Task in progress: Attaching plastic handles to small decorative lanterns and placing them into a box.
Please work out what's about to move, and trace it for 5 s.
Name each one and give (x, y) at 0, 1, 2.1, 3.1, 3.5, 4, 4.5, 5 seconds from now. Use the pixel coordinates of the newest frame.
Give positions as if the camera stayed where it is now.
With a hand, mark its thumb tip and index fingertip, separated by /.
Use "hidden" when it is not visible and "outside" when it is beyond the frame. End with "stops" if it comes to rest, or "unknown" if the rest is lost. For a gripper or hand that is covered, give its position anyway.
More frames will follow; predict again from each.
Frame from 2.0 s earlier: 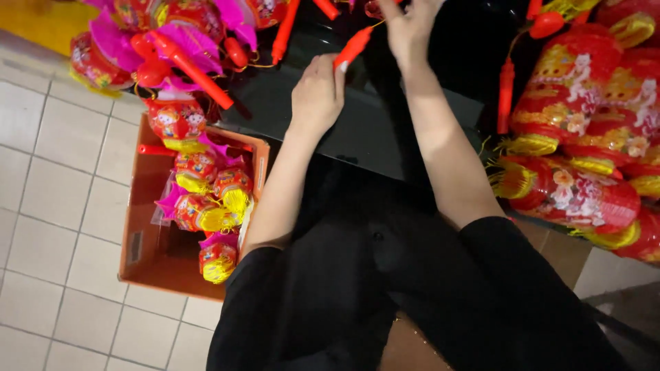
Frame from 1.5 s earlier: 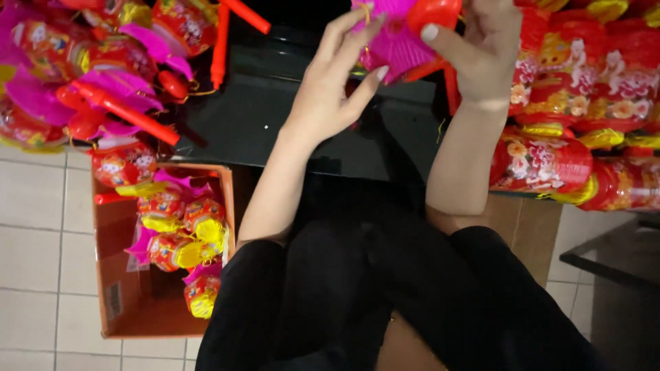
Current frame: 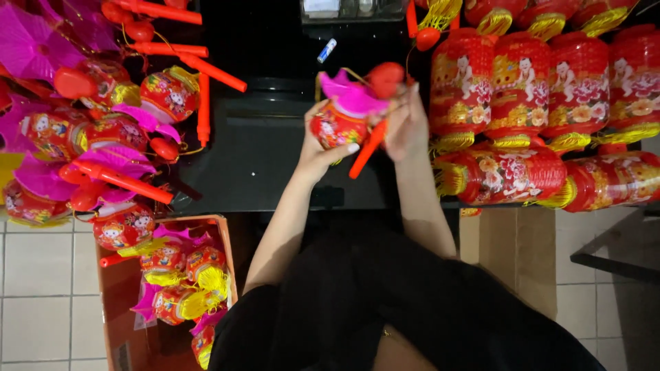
small round red lantern with pink canopy and yellow fringe: (341, 118) (323, 111) (352, 124) (354, 122) (364, 112) (378, 104) (366, 124) (343, 156)
red plastic lantern handle: (369, 147) (376, 122) (383, 124) (387, 122) (396, 114) (421, 100) (407, 123) (384, 142)
left hand: (356, 149)/(326, 101) (324, 127)/(326, 113) (363, 151)/(353, 141) (356, 165)/(308, 110) (367, 145)/(341, 106) (336, 139)/(325, 117) (319, 147)/(333, 150) (320, 142)/(329, 127)
right hand: (408, 85)/(385, 84) (371, 122)/(367, 100) (371, 125)/(372, 92) (373, 128)/(380, 88) (381, 118)/(400, 79) (386, 127)/(426, 63) (373, 152)/(399, 93) (358, 183)/(365, 119)

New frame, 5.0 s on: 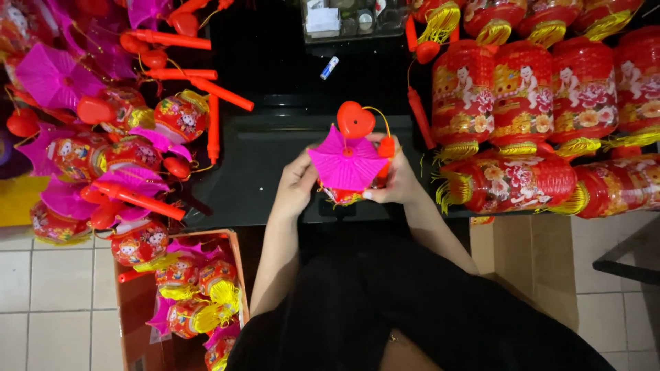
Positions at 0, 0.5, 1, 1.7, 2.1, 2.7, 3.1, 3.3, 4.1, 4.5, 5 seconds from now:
small round red lantern with pink canopy and yellow fringe: (346, 171) (358, 156) (338, 151) (361, 143) (370, 152) (408, 125) (396, 99) (386, 99) (376, 155) (327, 113) (357, 112)
red plastic lantern handle: (386, 157) (399, 144) (405, 144) (405, 150) (409, 155) (455, 145) (425, 146) (443, 114) (420, 147) (418, 111) (381, 101)
left hand: (323, 159)/(331, 144) (338, 175)/(327, 139) (353, 179)/(329, 137) (348, 161)/(365, 150) (358, 154)/(371, 161) (383, 154)/(397, 164) (410, 146)/(401, 125) (405, 148)/(404, 128) (353, 146)/(381, 131) (291, 108)/(339, 97) (326, 107)/(353, 93)
right hand: (361, 197)/(367, 134) (370, 181)/(393, 107) (403, 136)/(389, 127) (392, 179)/(392, 160) (400, 186)/(399, 171) (422, 167)/(430, 140) (421, 154)/(425, 109) (414, 131)/(428, 86) (403, 107)/(367, 92) (422, 85)/(396, 80) (408, 139)/(417, 76)

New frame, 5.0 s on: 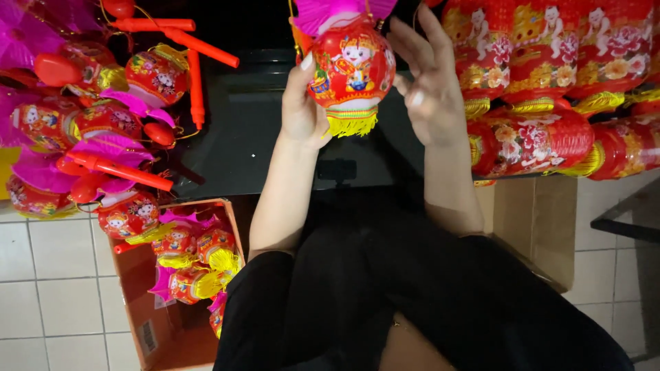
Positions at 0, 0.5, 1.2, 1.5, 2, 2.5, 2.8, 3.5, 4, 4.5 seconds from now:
red plastic lantern handle: (374, 53) (296, 39) stops
left hand: (313, 58)/(345, 40) (323, 57)/(358, 46) (324, 67)/(349, 54) (326, 66)/(353, 53) (326, 65)/(353, 56) (324, 68)/(345, 52) (331, 71)/(357, 55) (337, 67)/(360, 57) (333, 64)/(356, 52) (325, 63)/(354, 49)
right hand: (409, 96)/(422, 17) (377, 100)/(381, 26) (382, 97)/(385, 89) (379, 96)/(383, 93) (386, 91)/(389, 88) (402, 80)/(408, 59) (384, 100)/(401, 27) (390, 88)/(386, 39) (384, 87)/(383, 45) (382, 92)/(384, 46)

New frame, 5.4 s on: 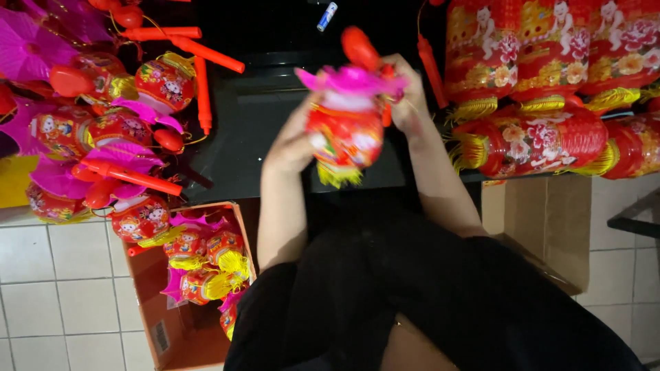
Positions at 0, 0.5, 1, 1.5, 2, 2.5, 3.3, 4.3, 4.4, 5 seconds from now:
small round red lantern with pink canopy and yellow fringe: (346, 128) (283, 97) (269, 101) stops
red plastic lantern handle: (388, 95) (394, 102) (382, 92) (379, 90) (375, 90) (369, 90) (369, 93) (390, 90) (390, 91) (381, 93)
left hand: (331, 144)/(338, 87) (305, 111)/(267, 81) (362, 95)/(356, 101) (370, 79)/(375, 68) (370, 82)/(374, 69) (365, 83)/(371, 70) (362, 82)/(369, 72) (358, 94)/(365, 75) stops
right hand: (373, 84)/(373, 64) (393, 87)/(369, 81) (384, 83)/(369, 90) (380, 88)/(367, 94) (376, 90)/(368, 99) (371, 90)/(364, 100) (370, 95)/(360, 100) (374, 95)/(370, 111) (373, 95)/(369, 111) (369, 98)/(364, 109)

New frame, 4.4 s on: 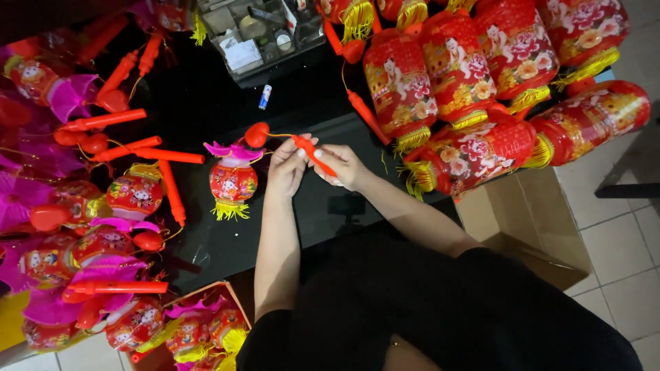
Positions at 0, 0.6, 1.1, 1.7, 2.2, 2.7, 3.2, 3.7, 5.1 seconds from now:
red plastic lantern handle: (315, 156) (314, 157) (293, 144) (302, 141) (301, 143) (303, 143) (303, 141) (306, 142) (288, 139)
left hand: (305, 152)/(307, 135) (304, 154)/(306, 136) (274, 143)/(272, 129) (278, 142)/(275, 130) (282, 142)/(278, 131) (282, 140)/(280, 131) (282, 140)/(279, 132) (283, 140)/(281, 132) (289, 139)/(281, 138)
right hand: (317, 153)/(317, 166) (315, 155)/(313, 165) (320, 151)/(310, 150) (325, 143)/(326, 152) (324, 141)/(328, 163) (328, 139)/(319, 145) (332, 137)/(322, 133) (328, 139)/(320, 138) (301, 158)/(305, 155)

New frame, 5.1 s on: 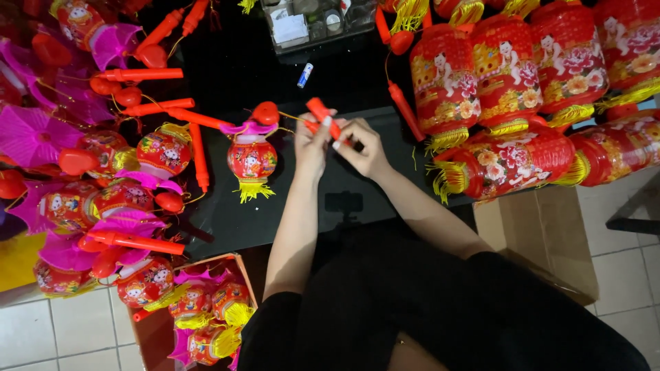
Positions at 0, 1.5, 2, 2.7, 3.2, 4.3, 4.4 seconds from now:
red plastic lantern handle: (326, 120) (339, 132) (344, 136) (340, 134) (334, 126) (329, 129) (331, 132)
small blue and white battery: (305, 75) (360, 92) (356, 94) hidden hidden hidden hidden
left hand: (326, 120)/(318, 118) (345, 126)/(334, 133) (351, 134)/(334, 138) (349, 130)/(333, 136) (332, 125)/(327, 125) (304, 114)/(303, 110) (305, 115)/(303, 109)
right hand: (336, 141)/(341, 138) (365, 90)/(364, 76) (361, 90)/(364, 78) (354, 101)/(346, 96) (335, 121)/(334, 92) (341, 141)/(336, 129) (342, 140)/(337, 129)

